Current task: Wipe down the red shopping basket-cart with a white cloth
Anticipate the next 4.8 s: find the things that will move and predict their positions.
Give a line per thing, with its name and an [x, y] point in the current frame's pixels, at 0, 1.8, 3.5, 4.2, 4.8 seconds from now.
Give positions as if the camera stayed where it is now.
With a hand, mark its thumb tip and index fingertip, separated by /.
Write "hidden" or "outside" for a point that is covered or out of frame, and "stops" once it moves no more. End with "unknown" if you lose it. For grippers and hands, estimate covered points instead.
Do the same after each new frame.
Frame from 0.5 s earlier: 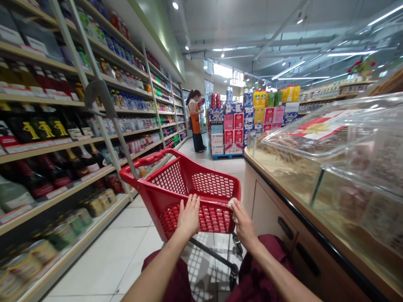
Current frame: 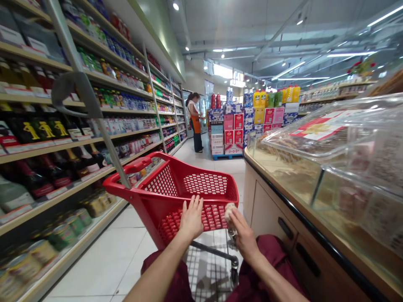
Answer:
white cloth: [229, 213] [202, 215] [193, 266] [184, 209] [209, 205]
red shopping basket-cart: [188, 198] [190, 192] [190, 192] [202, 199] [200, 197]
left hand: [200, 222]/[201, 200] [200, 200]/[203, 199] [170, 198]/[181, 184] [170, 195]/[175, 192] [188, 210]/[192, 194]
right hand: [236, 229]/[228, 215] [211, 217]/[201, 206] [194, 253]/[187, 244] [186, 218]/[180, 217] [215, 216]/[207, 209]

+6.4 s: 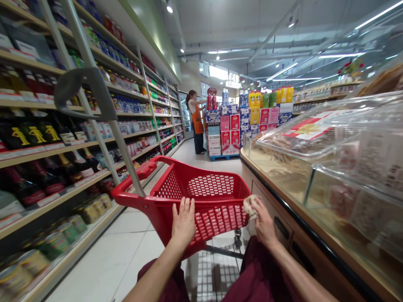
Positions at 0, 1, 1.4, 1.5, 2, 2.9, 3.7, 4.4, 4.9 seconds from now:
white cloth: [249, 206] [240, 194] [230, 179] [235, 198] [239, 200] [243, 201] [229, 202] [225, 203] [215, 203]
left hand: [189, 221]/[192, 201] [192, 223]/[194, 202] [192, 225]/[194, 203] [191, 225]/[194, 203] [191, 226]/[194, 203] [193, 226]/[195, 204] [194, 227]/[196, 204] [196, 227]/[197, 204] [200, 224]/[199, 203]
right hand: [256, 220]/[248, 209] [245, 193]/[240, 187] [235, 185]/[230, 183] [238, 196]/[232, 193] [248, 205]/[237, 198] [247, 206]/[238, 199] [237, 208]/[228, 201] [230, 210]/[221, 200] [220, 207]/[217, 193]

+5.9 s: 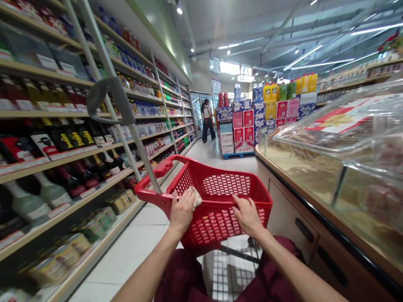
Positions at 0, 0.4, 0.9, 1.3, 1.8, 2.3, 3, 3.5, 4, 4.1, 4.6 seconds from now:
white cloth: [195, 198] [185, 196] [198, 199] [194, 198] [204, 200] [208, 201] [204, 199] [211, 200] [218, 198] [213, 199] [233, 200]
left hand: [189, 202]/[195, 194] [182, 202]/[187, 192] [193, 204]/[198, 194] [190, 204]/[195, 193] [201, 207]/[206, 196] [203, 207]/[209, 197] [199, 205]/[205, 196] [205, 206]/[211, 197] [218, 208]/[215, 193] [210, 211]/[207, 194] [207, 214]/[205, 197]
right hand: [235, 207]/[232, 196] [238, 206]/[235, 200] [239, 207]/[236, 200] [239, 208]/[236, 200] [239, 208]/[236, 200] [239, 209]/[235, 200] [240, 209]/[236, 200] [241, 209]/[237, 200] [222, 206]/[219, 195] [213, 205]/[212, 196] [238, 207]/[230, 199]

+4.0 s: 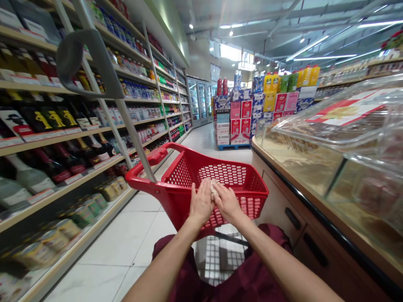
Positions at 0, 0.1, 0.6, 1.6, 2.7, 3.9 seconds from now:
white cloth: [213, 189] [208, 189] [228, 191] [242, 189] [254, 188] hidden
left hand: [212, 198]/[210, 184] [204, 201]/[202, 184] [201, 204]/[199, 187] [202, 204]/[201, 187] [205, 205]/[205, 187] [209, 206]/[207, 187]
right hand: [216, 196]/[214, 186] [207, 195]/[206, 186] [232, 198]/[225, 190] [252, 195]/[243, 188] [257, 200]/[247, 188] unknown

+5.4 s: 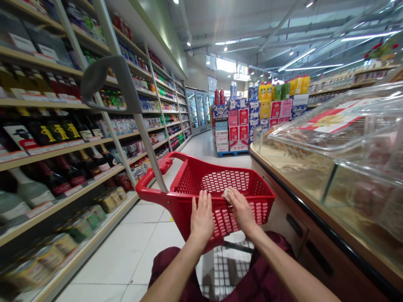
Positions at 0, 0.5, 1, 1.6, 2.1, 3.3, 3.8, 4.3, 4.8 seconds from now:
white cloth: [227, 195] [235, 196] [222, 197] [192, 191] [177, 199] [218, 197] [240, 207] [257, 208] [260, 195]
left hand: [210, 214]/[210, 195] [199, 213]/[196, 193] [174, 207]/[168, 189] [165, 206]/[163, 188] [159, 207]/[163, 188] [201, 211]/[202, 193] [209, 210]/[211, 193] stops
right hand: [237, 204]/[227, 193] [240, 203]/[231, 191] [231, 204]/[221, 191] [197, 197]/[186, 186] [181, 219]/[173, 215] [224, 211]/[216, 203] [247, 212]/[238, 205] [262, 213]/[254, 203] [263, 207]/[257, 196]

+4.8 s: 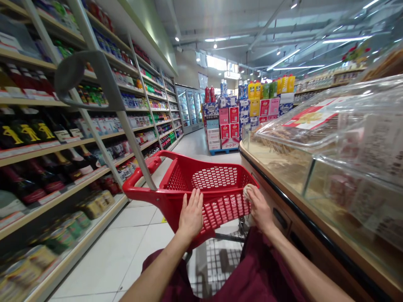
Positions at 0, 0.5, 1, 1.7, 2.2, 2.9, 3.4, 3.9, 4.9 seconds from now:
white cloth: [248, 192] [226, 194] [210, 211] [183, 216] [155, 202] [188, 197] [200, 192] [235, 186] [219, 191]
left hand: [200, 212]/[202, 194] [196, 214]/[198, 195] [187, 223]/[190, 204] [158, 233]/[160, 212] [141, 219]/[139, 199] [172, 205]/[175, 189] [180, 207]/[180, 189] stops
right hand: [252, 204]/[245, 193] [230, 206]/[221, 198] [210, 214]/[201, 208] [183, 219]/[172, 215] [159, 209]/[149, 203] [194, 194]/[189, 190] [201, 197]/[197, 186] [235, 190]/[229, 184] [225, 192]/[218, 187]

